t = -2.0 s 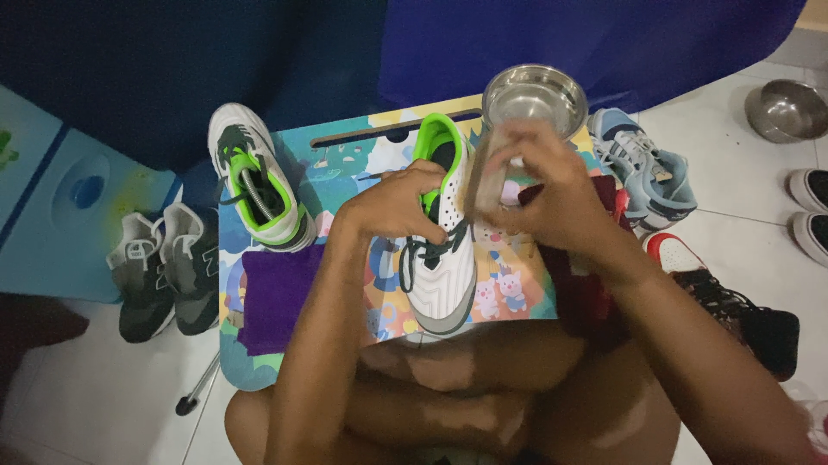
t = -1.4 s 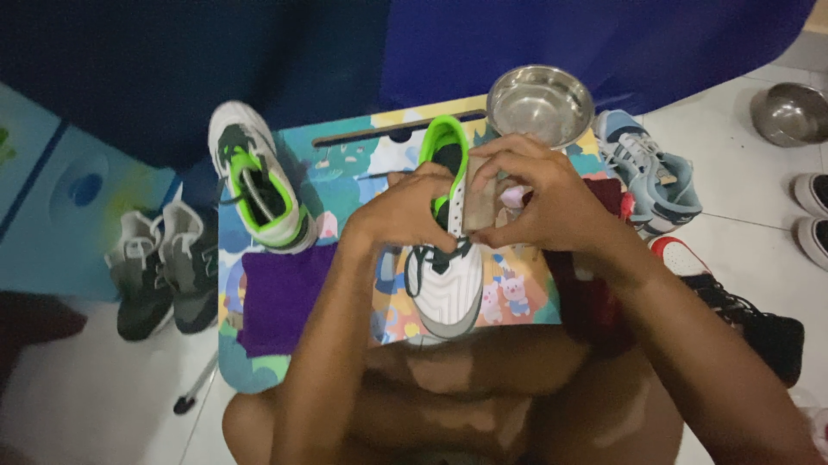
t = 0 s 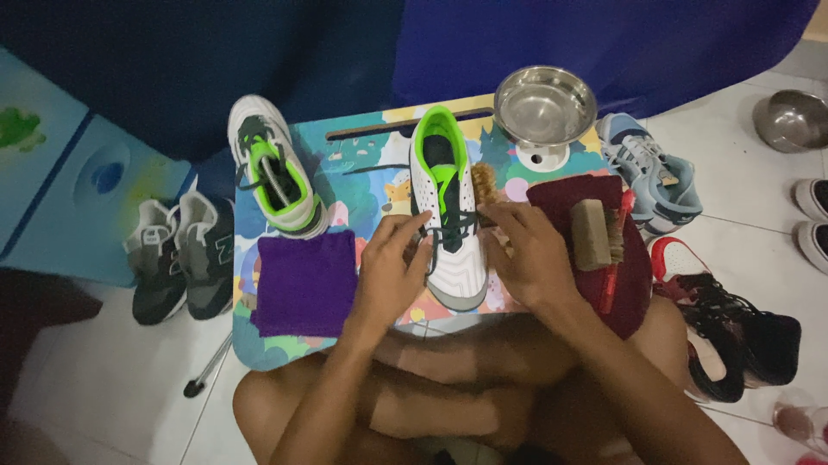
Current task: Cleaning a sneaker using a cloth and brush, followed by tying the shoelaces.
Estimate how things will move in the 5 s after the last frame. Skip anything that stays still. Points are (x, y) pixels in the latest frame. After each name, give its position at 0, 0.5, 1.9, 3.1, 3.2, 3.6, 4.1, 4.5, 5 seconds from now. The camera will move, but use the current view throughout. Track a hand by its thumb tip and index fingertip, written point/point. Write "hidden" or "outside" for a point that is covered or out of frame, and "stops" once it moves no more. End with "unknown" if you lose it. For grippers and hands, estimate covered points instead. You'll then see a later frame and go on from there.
dark shoelace: (450, 227) (445, 245) (427, 242) (448, 240) (450, 239) (456, 234) (468, 229) (459, 232) (434, 245)
left hand: (424, 240)/(431, 219) (411, 249)/(411, 259) (389, 268)/(398, 269) (410, 263)/(412, 248) (426, 251)/(435, 231) (442, 251)/(442, 246) (434, 246)/(429, 244) (435, 245)/(430, 240) (439, 259)/(424, 266)
right hand: (489, 231)/(484, 214) (487, 224)/(474, 236) (463, 240)/(453, 222) (462, 238)/(467, 222) (469, 238)/(469, 224) (480, 232)/(472, 228) (517, 222)/(506, 232) (505, 218)/(497, 236) (448, 265)/(446, 217)

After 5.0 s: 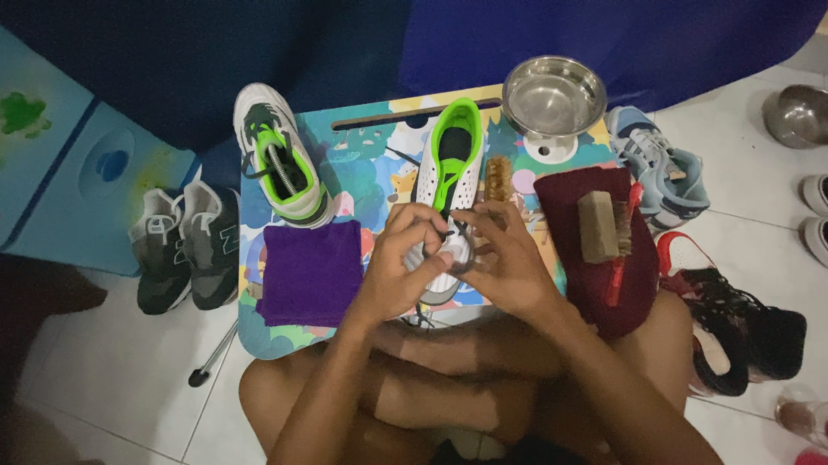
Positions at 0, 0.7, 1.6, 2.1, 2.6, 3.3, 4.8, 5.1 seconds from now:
dark shoelace: (453, 235) (457, 249) (489, 254) (440, 246) (441, 248) (438, 245) (452, 240) (453, 253)
left hand: (447, 254)/(431, 260) (463, 263)/(442, 244) (448, 245)/(443, 227) (423, 249)/(432, 228) (430, 234)/(432, 230) (436, 224)/(426, 238) (366, 229)/(347, 245) (419, 259)/(421, 240)
right hand: (455, 261)/(455, 212) (488, 288)/(490, 305) (546, 241)/(540, 254) (459, 231)/(458, 229) (459, 231)/(463, 227) (456, 236)/(464, 233) (544, 200)/(556, 217) (491, 241)/(491, 236)

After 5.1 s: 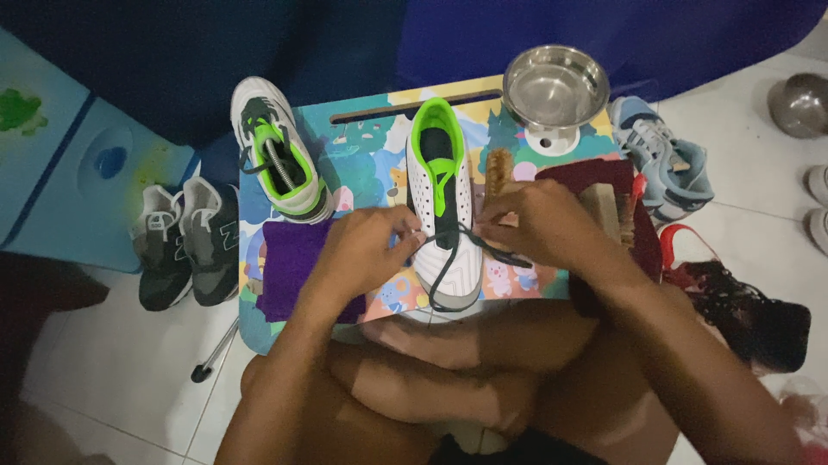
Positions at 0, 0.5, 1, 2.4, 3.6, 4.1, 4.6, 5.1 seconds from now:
white sneaker with green lining: (442, 203) (442, 203) (442, 203) (442, 203) (415, 201) stops
dark shoelace: (450, 245) (447, 245) (435, 244) (433, 245) (438, 245) (400, 244) (427, 245) (417, 241)
left hand: (415, 252)/(417, 233) (407, 240)/(406, 249) (391, 241)/(392, 224) (370, 238)/(377, 246) (403, 233)/(398, 239) (340, 233)/(332, 229) (407, 237)/(401, 235) (384, 230)/(380, 226)
right hand: (489, 232)/(489, 228) (498, 221)/(485, 232) (488, 221)/(487, 202) (484, 222)/(480, 239) (454, 243)/(455, 237) (419, 266)/(421, 222) stops

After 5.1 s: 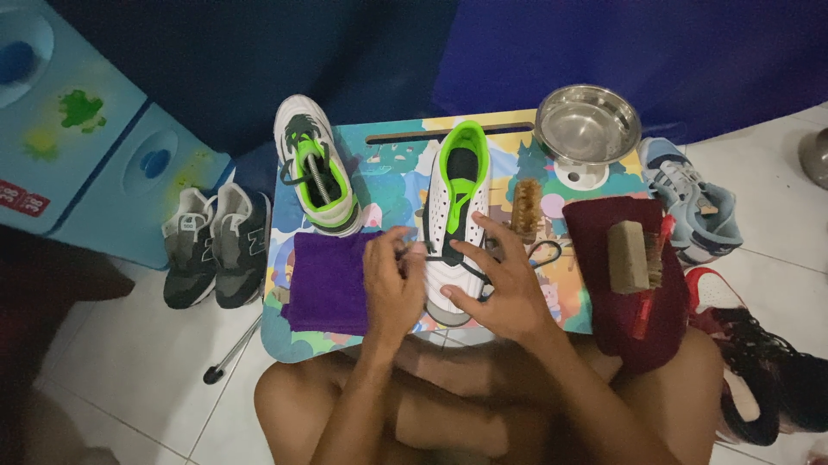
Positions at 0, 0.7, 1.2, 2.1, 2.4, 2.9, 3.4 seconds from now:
dark shoelace: (446, 260) (429, 257) (453, 261) (421, 281) (396, 243) (360, 177) (360, 181)
left hand: (414, 246)/(409, 242) (380, 242)/(387, 242) (425, 264)/(424, 249) (474, 319)/(466, 272) (396, 236)/(401, 208) (356, 92)/(371, 65) (442, 191)/(435, 155)
right hand: (443, 287)/(449, 244) (445, 286)/(446, 247) (451, 281)/(477, 233) (479, 311)/(471, 297) (446, 297)/(449, 254) (466, 288)/(471, 274) (453, 253)/(491, 217)

